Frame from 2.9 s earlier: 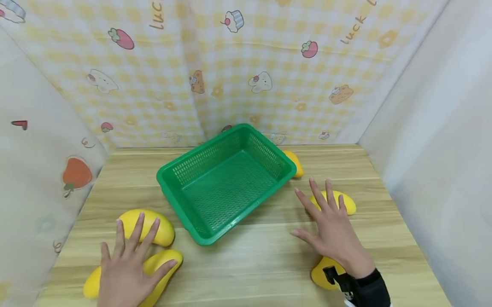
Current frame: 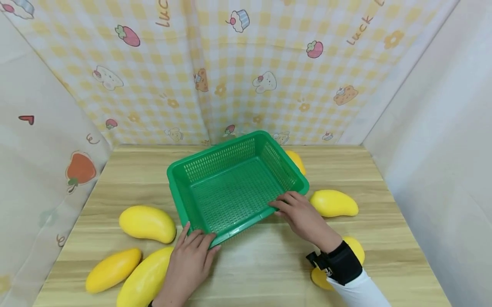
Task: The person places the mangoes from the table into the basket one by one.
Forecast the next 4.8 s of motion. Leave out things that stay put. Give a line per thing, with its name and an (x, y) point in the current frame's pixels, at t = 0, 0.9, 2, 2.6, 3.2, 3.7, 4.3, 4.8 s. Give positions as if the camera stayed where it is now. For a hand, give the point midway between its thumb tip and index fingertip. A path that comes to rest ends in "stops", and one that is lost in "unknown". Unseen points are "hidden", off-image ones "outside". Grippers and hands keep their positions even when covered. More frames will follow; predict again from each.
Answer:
green plastic basket: (236, 189) (245, 198) (251, 208) (253, 214) (253, 219) stops
large yellow mango: (146, 279) (146, 279) (146, 279) (146, 279) (146, 279) (146, 279) (153, 270) (153, 270)
left hand: (214, 241) (212, 252) (212, 259) (211, 266) (209, 275) (205, 276) (162, 269) (161, 271)
right hand: (270, 211) (281, 229) (282, 250) (283, 260) (282, 269) (298, 254) (324, 240) (320, 242)

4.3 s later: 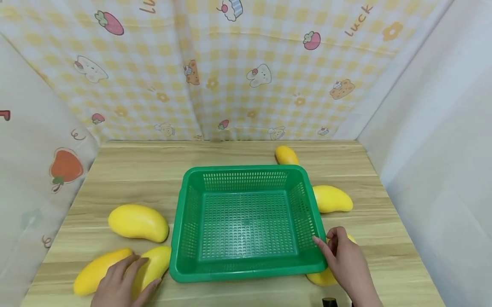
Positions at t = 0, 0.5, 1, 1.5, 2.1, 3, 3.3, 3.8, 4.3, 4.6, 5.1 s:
large yellow mango: (141, 277) (142, 275) (144, 274) (139, 262) (136, 238) (201, 196) (215, 193) (224, 187) (231, 192) (229, 190) (228, 194)
left hand: (153, 272) (152, 274) (149, 273) (142, 256) (137, 235) (201, 196) (215, 194) (225, 189) (233, 193) (233, 192) (233, 196)

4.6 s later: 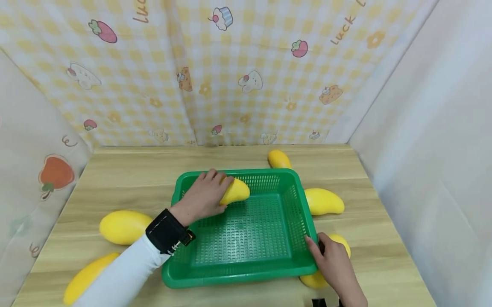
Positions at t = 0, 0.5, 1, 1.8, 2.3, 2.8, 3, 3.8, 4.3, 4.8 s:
large yellow mango: (223, 193) (222, 197) (221, 202) stops
left hand: (227, 195) (227, 199) (227, 203) (226, 205) (220, 201) (201, 184) (177, 181) (124, 214) (117, 223) (122, 221)

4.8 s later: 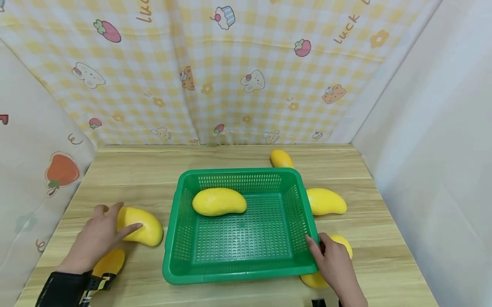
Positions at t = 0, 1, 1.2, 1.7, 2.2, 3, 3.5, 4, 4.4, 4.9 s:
large yellow mango: (134, 225) (136, 223) (138, 223) (139, 223) (127, 209) (148, 192) (186, 198) (208, 206) (216, 212) (220, 217)
left hand: (125, 218) (127, 225) (130, 226) (132, 226) (114, 216) (135, 196) (177, 199) (200, 206) (210, 212) (215, 220)

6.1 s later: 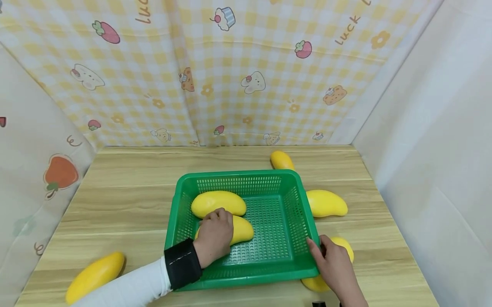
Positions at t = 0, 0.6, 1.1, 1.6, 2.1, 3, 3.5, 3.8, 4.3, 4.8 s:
left hand: (222, 229) (216, 227) (215, 237) (215, 235) (187, 226) (109, 253) (108, 276) (103, 282) (107, 278) (109, 271)

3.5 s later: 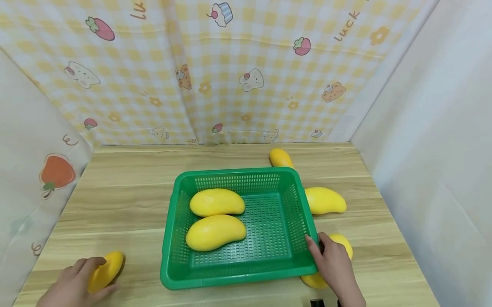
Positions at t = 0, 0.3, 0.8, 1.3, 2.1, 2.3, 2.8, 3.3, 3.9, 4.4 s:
slim orange-yellow mango: (95, 278) (95, 278) (99, 276) (102, 272) (111, 236) (120, 227) (139, 212) (175, 197) (212, 191) (239, 192)
left hand: (107, 276) (102, 282) (106, 277) (108, 271) (116, 234) (121, 225) (143, 210) (178, 193) (215, 189) (241, 189)

